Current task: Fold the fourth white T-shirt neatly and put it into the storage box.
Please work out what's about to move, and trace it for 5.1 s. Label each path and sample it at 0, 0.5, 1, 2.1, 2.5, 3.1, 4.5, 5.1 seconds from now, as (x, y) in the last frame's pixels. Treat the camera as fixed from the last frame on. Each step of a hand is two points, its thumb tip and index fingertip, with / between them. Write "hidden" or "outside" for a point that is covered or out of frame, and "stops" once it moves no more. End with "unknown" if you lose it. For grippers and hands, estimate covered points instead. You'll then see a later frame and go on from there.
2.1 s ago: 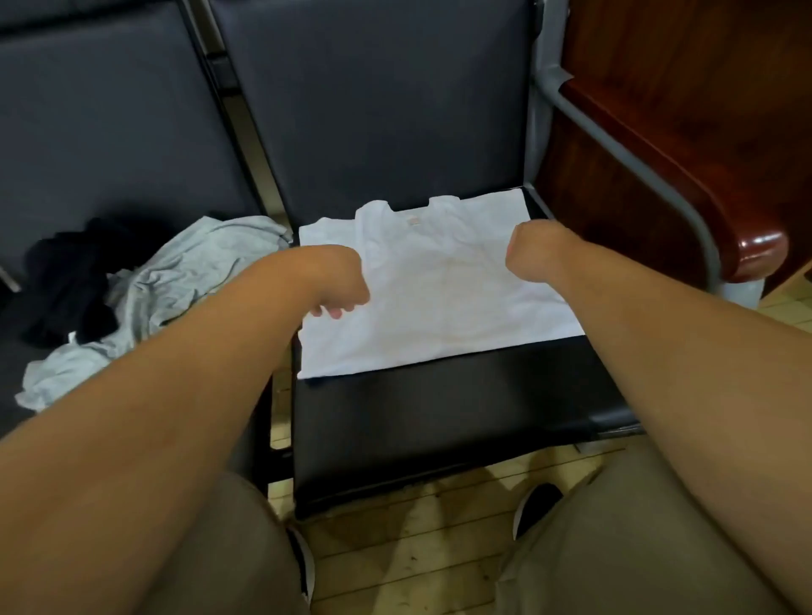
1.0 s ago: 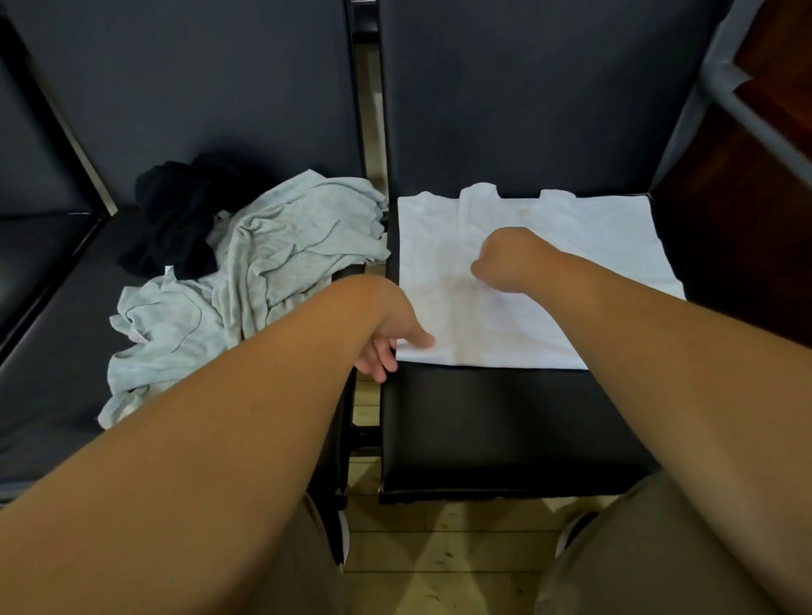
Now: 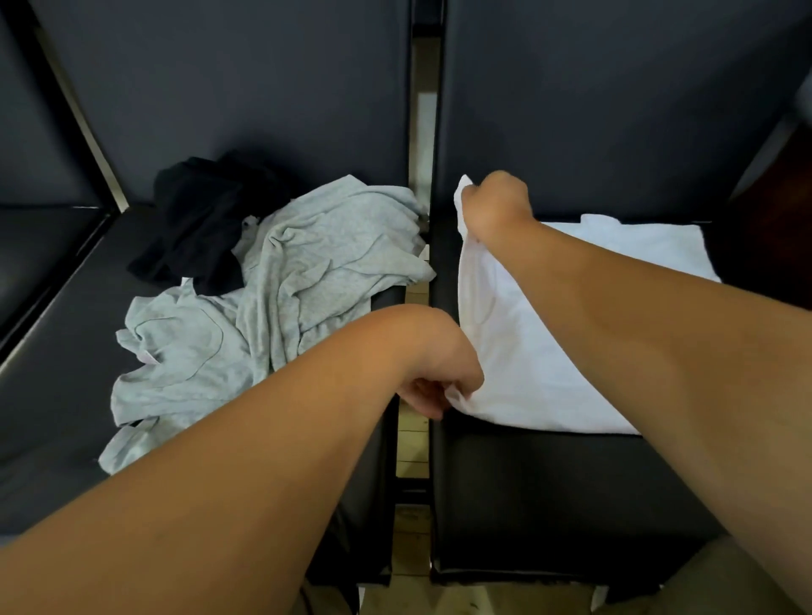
white T-shirt: (546, 342) (606, 330) (602, 328) (553, 315) (551, 309) (516, 307) (527, 312) (581, 373)
left hand: (467, 391)/(460, 383) (603, 389)/(590, 375) (648, 356)/(610, 363) (695, 504)/(700, 458) (689, 452)/(706, 457) (585, 370)/(557, 394) (496, 393)/(470, 375) (582, 371)/(571, 384)
right hand: (477, 189)/(478, 207) (579, 184)/(574, 188) (604, 229)/(597, 232) (689, 278)/(708, 276) (689, 272)/(689, 278) (608, 213)/(607, 193) (533, 397)/(576, 422) (667, 387)/(639, 392)

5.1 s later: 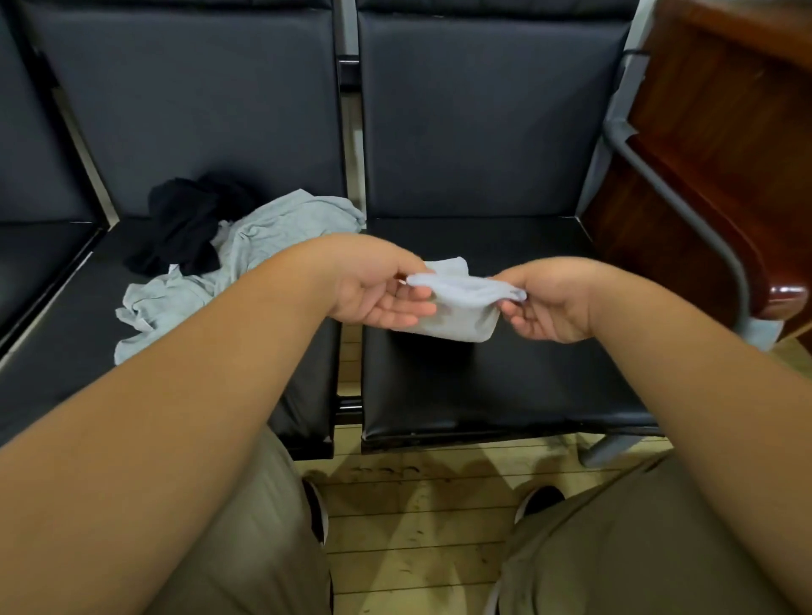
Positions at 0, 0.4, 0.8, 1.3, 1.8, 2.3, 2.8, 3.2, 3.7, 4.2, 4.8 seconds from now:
white T-shirt: (457, 304) (436, 282) (430, 288) (429, 293) (466, 260) (642, 254) outside outside outside outside outside
left hand: (428, 278)/(427, 290) (421, 244)/(419, 249) (400, 258)/(393, 262) (414, 285)/(395, 284) (445, 253)/(440, 240) (622, 242)/(619, 210) outside outside outside outside outside
right hand: (485, 290)/(474, 298) (498, 257)/(475, 254) (460, 264)/(461, 267) (447, 276)/(457, 284) (503, 239)/(511, 247) (712, 239)/(705, 236) outside outside outside outside outside

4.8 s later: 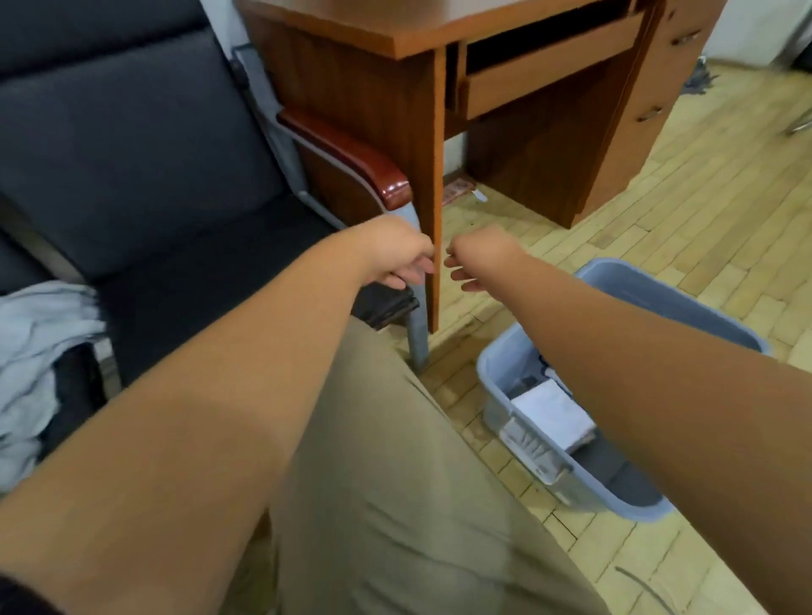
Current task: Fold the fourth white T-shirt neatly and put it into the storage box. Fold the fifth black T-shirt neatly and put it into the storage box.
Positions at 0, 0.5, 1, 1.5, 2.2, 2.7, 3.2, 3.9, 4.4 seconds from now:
black T-shirt: outside outside outside outside outside outside (22, 295) (165, 314) (169, 312)
left hand: (431, 248)/(432, 257) (105, 278)/(127, 283) outside outside outside outside outside (114, 264)/(124, 227) (58, 232)/(84, 248)
right hand: (455, 250)/(449, 253) (151, 255)/(148, 267) outside/(7, 378) (25, 373)/(41, 374) (1, 366)/(7, 372) outside outside (167, 218)/(160, 229) (188, 228)/(207, 241)

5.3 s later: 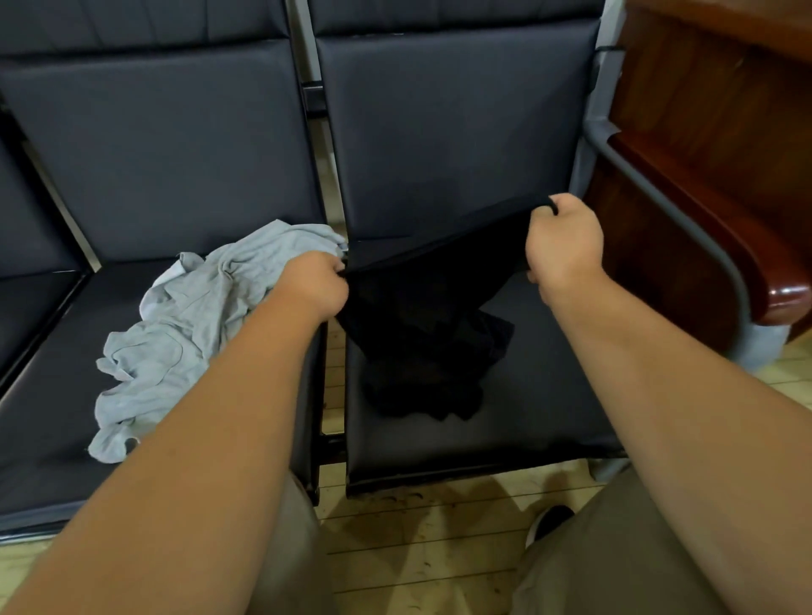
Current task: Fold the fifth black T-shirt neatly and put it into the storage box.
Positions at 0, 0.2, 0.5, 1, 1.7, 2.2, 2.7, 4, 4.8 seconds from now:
black T-shirt: (429, 317) (436, 306) (454, 304) (566, 136) hidden (525, 370) (501, 355) (479, 374) (485, 363)
left hand: (335, 278)/(338, 281) (327, 274)/(340, 272) (373, 158)/(342, 204) unknown
right hand: (547, 211)/(527, 210) (572, 222)/(576, 241) (645, 152)/(642, 135) unknown

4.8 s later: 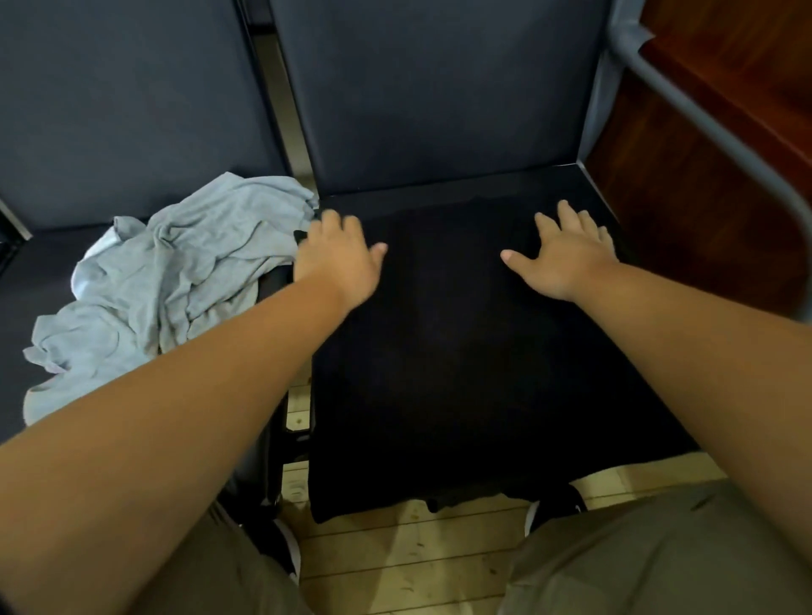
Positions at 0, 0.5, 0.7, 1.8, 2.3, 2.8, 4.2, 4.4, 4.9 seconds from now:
black T-shirt: (476, 355) (476, 355) (476, 355) (476, 355) (476, 355) (479, 348) (538, 365) (540, 363) (483, 261)
left hand: (378, 247)/(348, 226) (427, 254)/(405, 221) (430, 242)/(408, 210) (434, 353)/(408, 324) (481, 568)/(437, 549) (459, 512)/(422, 484) (516, 437)/(495, 433) (477, 275)/(465, 284) (424, 164)/(420, 166)
right hand: (503, 251)/(544, 212) (505, 236)/(537, 206) (509, 227)/(541, 198) (593, 286)/(598, 296) (642, 480)/(631, 503) (584, 498)/(601, 474) (662, 365)/(691, 383) (654, 271)/(681, 264) (554, 148)/(555, 149)

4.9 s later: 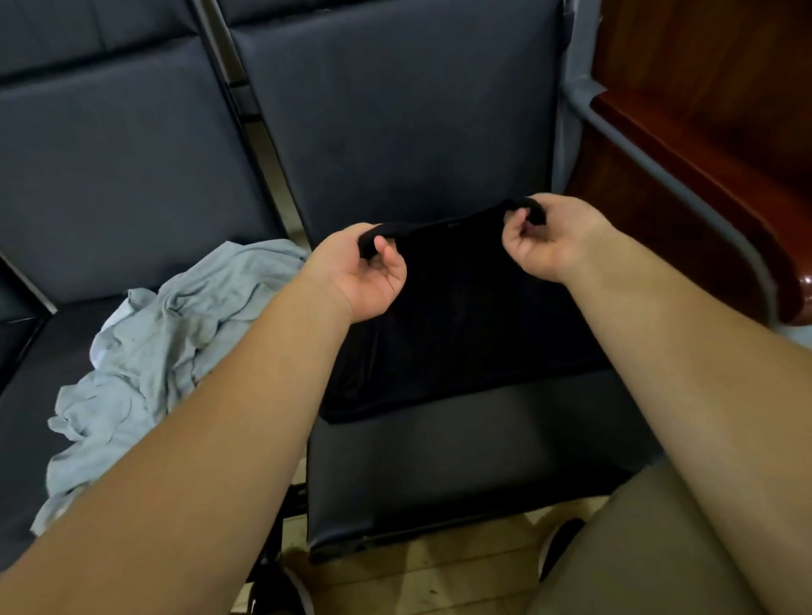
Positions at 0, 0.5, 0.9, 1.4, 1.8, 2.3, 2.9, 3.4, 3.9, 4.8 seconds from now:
black T-shirt: (457, 311) (454, 308) (454, 308) (454, 308) (454, 308) (454, 308) (454, 308) (454, 308) (431, 301) (430, 315)
left hand: (392, 232)/(390, 233) (389, 228)/(398, 237) (458, 289)/(466, 274) (549, 344)/(555, 324) (550, 345)/(556, 326) (501, 332)/(500, 309) (339, 373)/(317, 366) (351, 374)/(328, 385) (343, 382)/(338, 386) (356, 366)/(356, 352)
right hand: (511, 204)/(513, 206) (490, 218)/(483, 225) (510, 246)/(504, 236) (584, 310)/(585, 296) (583, 322)/(587, 299) (550, 281)/(560, 260) (409, 345)/(413, 334) (373, 300)/(385, 307) (311, 272)/(332, 251) (364, 201)/(359, 198)

